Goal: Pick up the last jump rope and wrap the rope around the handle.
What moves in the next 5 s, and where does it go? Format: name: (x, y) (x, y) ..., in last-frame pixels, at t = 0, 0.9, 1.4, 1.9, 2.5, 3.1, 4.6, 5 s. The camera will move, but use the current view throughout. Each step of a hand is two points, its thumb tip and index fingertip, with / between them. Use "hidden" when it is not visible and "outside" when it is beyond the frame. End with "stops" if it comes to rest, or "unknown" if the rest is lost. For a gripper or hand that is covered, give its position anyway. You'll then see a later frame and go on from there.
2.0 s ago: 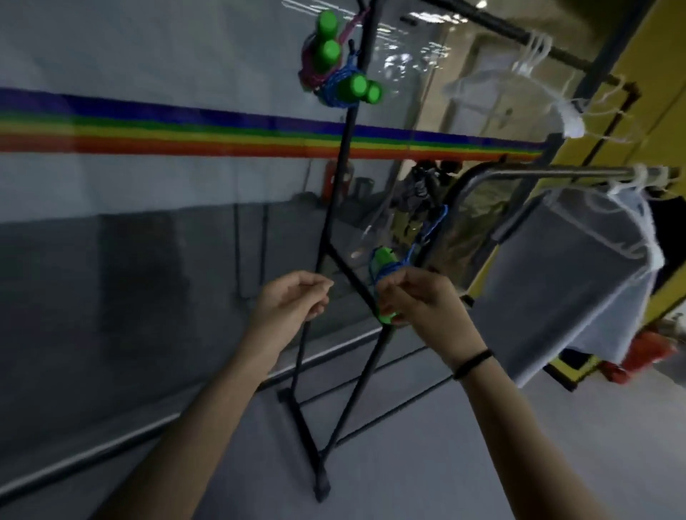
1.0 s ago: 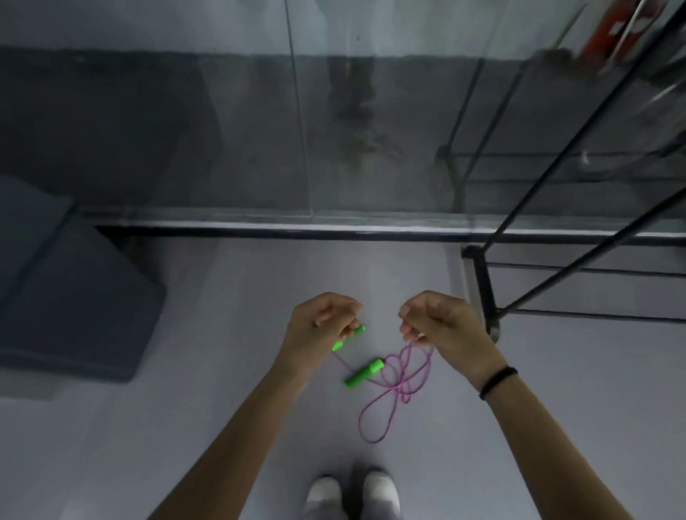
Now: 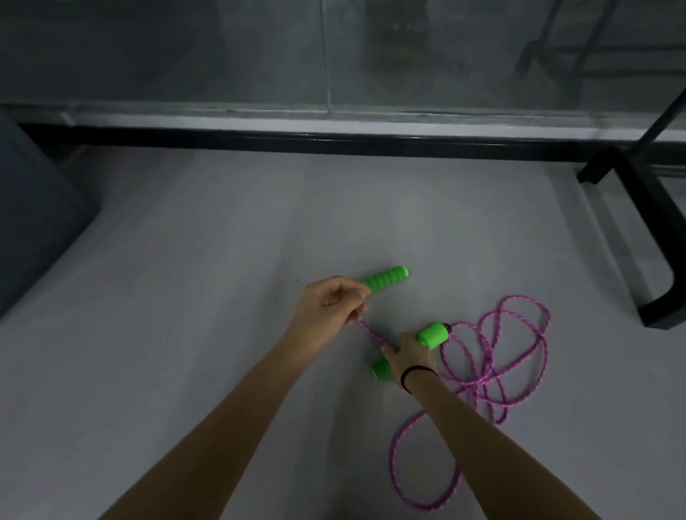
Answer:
pink jump rope with green handles: (418, 345) (384, 309) (402, 336) (411, 295) hidden hidden hidden hidden
left hand: (361, 292)/(368, 294) (362, 274)/(369, 274) (372, 278)/(379, 280) (393, 272)/(381, 273) unknown
right hand: (383, 346)/(396, 345) (400, 290)/(394, 288) (400, 319)/(396, 315) (387, 295)/(397, 305) unknown

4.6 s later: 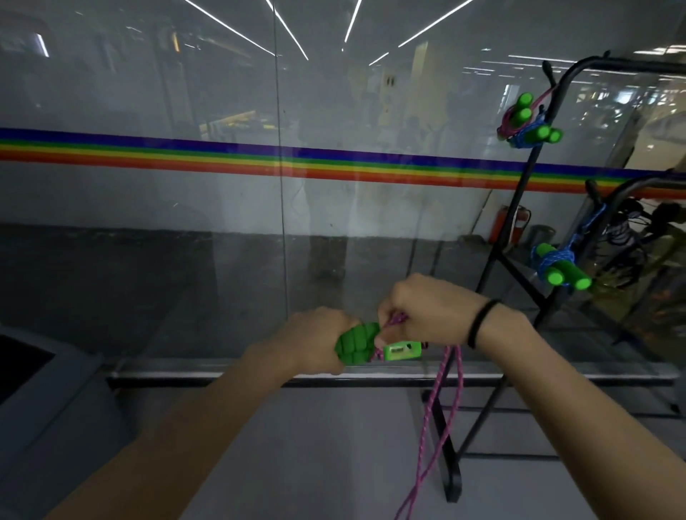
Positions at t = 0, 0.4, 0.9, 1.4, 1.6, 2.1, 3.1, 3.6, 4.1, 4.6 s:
pink jump rope with green handles: (373, 343) (378, 325) (356, 292) (379, 338) (376, 278) (351, 307) (359, 298) (385, 360) (350, 275) (372, 346)
left hand: (343, 365)/(355, 345) (359, 360)/(370, 340) (352, 332)/(351, 291) (356, 360)/(363, 337) (372, 326)/(371, 299) (341, 343)/(324, 320) (360, 334)/(334, 328) (361, 366)/(356, 352) (366, 301)/(347, 311) (348, 362)/(352, 338)
right hand: (368, 340)/(380, 332) (393, 313)/(383, 311) (362, 327)/(362, 326) (364, 299)/(375, 301) (367, 280)/(387, 303) (363, 329)/(369, 330) (376, 327)/(379, 334) (357, 319)/(373, 318) (373, 302)/(386, 328) (361, 338)/(376, 336)

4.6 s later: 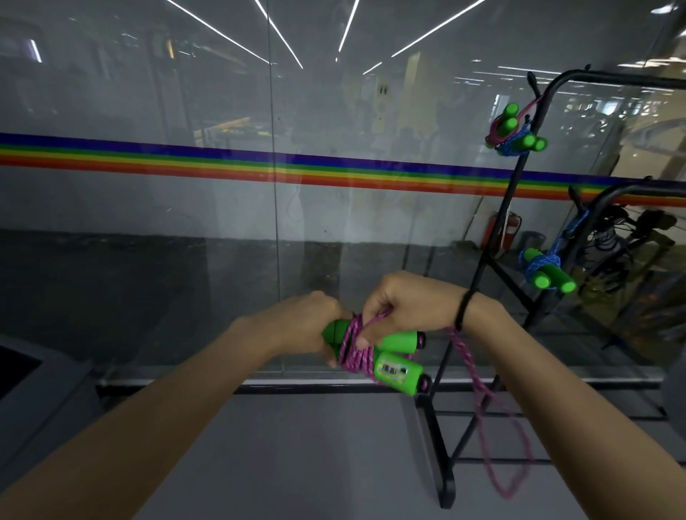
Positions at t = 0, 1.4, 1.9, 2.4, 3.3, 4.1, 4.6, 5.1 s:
pink jump rope with green handles: (362, 348) (354, 313) (394, 369) (377, 288) (374, 282) (373, 293) (370, 281) (369, 288)
left hand: (339, 364)/(343, 341) (359, 346)/(332, 332) (374, 388)/(367, 361) (387, 318)/(378, 318) (405, 310)/(380, 290) (398, 314)/(391, 313) (386, 305)/(390, 293) (388, 317)/(386, 297)
right hand: (351, 340)/(366, 338) (371, 332)/(373, 331) (375, 316)/(380, 316) (398, 298)/(399, 316) (413, 273)/(410, 266) (403, 279)/(397, 279) (410, 273)/(403, 242) (391, 292)/(389, 267)

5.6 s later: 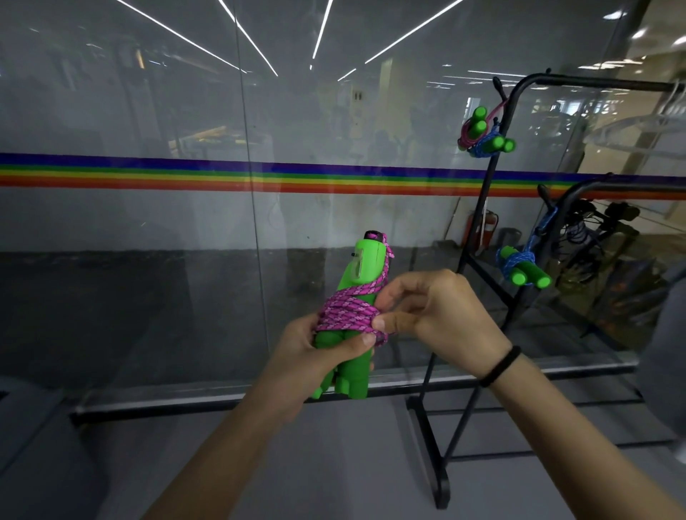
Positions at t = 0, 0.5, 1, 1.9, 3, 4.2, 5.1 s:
pink jump rope with green handles: (350, 315) (341, 311) (337, 293) (351, 296) (343, 307) (327, 323) (334, 331)
left hand: (373, 346)/(367, 326) (368, 334)/(357, 320) (358, 320)/(335, 291) (369, 333)/(349, 299) (361, 341)/(345, 298) (328, 349)/(310, 291) (329, 357)/(317, 302)
right hand: (367, 326)/(373, 310) (356, 322)/(354, 315) (371, 298)/(373, 295) (406, 285)/(408, 286) (350, 309)/(349, 290) (333, 335)/(337, 325) (347, 334)/(351, 333)

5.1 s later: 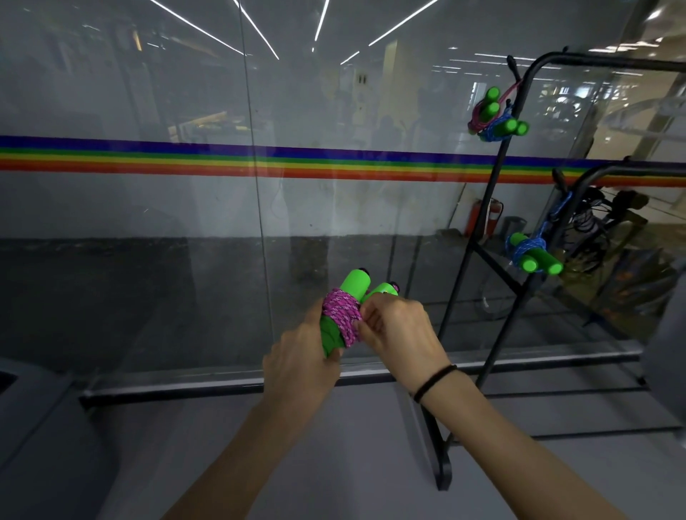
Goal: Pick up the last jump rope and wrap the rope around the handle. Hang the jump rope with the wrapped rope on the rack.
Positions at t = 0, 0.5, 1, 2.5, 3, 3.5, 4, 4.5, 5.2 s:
pink jump rope with green handles: (345, 315) (354, 325) (360, 324) (373, 337) (421, 341) (499, 278) (508, 260) (517, 247) (513, 248)
left hand: (341, 341)/(328, 286) (349, 352)/(338, 317) (376, 341)/(352, 323) (365, 343)/(374, 349) (450, 362)/(435, 350) (517, 272)/(503, 275) (511, 228)/(502, 209) (543, 217)/(546, 216) (544, 222)/(540, 216)
right hand: (358, 319)/(362, 317) (373, 318)/(374, 308) (369, 332)/(372, 329) (395, 310)/(401, 311) (440, 299)/(447, 303) (522, 237)/(528, 241) (514, 214)/(517, 217) (552, 209)/(555, 214) (560, 222)/(560, 224)

